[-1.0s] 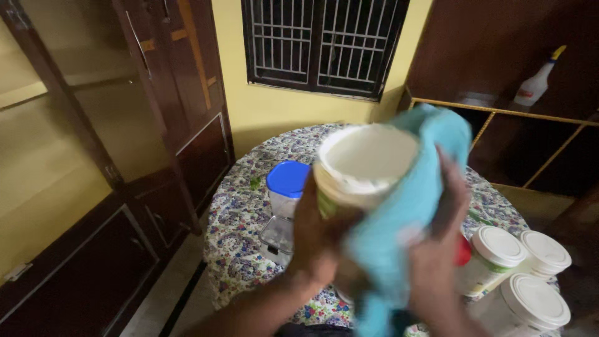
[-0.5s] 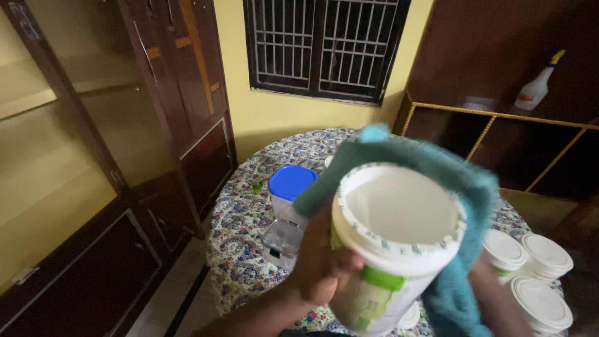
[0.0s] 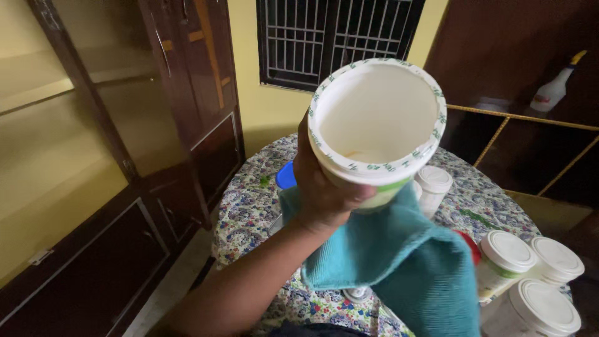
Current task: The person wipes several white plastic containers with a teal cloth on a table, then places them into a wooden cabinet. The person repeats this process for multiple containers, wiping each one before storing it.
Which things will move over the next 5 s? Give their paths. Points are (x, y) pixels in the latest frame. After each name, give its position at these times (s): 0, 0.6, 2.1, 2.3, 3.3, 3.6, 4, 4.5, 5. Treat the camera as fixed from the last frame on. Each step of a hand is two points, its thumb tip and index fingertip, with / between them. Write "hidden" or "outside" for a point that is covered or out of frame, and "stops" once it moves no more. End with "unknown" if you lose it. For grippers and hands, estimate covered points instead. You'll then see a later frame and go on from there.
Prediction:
white container with green label: (373, 145) (364, 163) (312, 277) (313, 277) (321, 287) stops
teal cloth: (398, 253) (404, 189) (429, 302) (434, 314) (440, 156) (470, 161) (437, 183) (396, 190) (404, 200)
white round lid: (415, 312) (415, 312) (415, 312) (414, 296) (405, 182) (402, 132) (405, 171) (347, 173) (346, 190)
left hand: (367, 192)/(328, 104) (366, 172)/(354, 146) (326, 291)/(303, 260) (328, 292)/(305, 259) (396, 190)/(404, 168) (389, 141)/(400, 144) (382, 154)/(400, 150) (354, 147)/(371, 130) (349, 163)/(372, 138)
right hand: (407, 211)/(385, 200) (387, 207)/(448, 153) (432, 316)/(427, 287) (407, 322)/(417, 280) (392, 232)/(413, 177) (418, 198)/(437, 140) (461, 154)/(451, 131) (374, 222)/(385, 190) (390, 234)/(384, 208)

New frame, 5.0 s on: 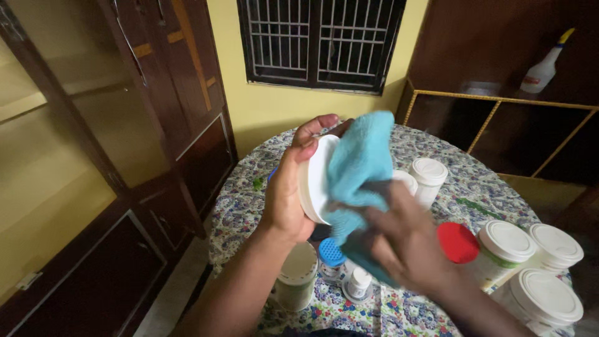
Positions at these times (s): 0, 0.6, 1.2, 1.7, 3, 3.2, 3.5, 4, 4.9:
white container with green label: (296, 279) (296, 279) (296, 279) (296, 279) (347, 169) (353, 166) (363, 173) (351, 165) (348, 143)
teal cloth: (359, 183) (455, 295) (410, 284) stops
white round lid: (320, 179) (283, 204) (311, 228) (315, 252) (383, 136) (386, 134) (391, 134) (404, 110) (382, 90)
left hand: (312, 149)/(338, 122) (262, 156)/(274, 170) (290, 197)/(298, 208) (293, 259)/(282, 233) (368, 193)/(350, 117) (378, 194)/(359, 117) (389, 190)/(371, 125) (375, 194)/(363, 118) (383, 162)/(349, 79)
right hand: (359, 220)/(353, 193) (453, 263)/(444, 241) (307, 271)/(311, 200) (324, 283)/(306, 223) (397, 180)/(359, 88) (391, 179)/(366, 87) (373, 147)/(389, 98) (419, 163)/(391, 62) (427, 75)/(437, 70)

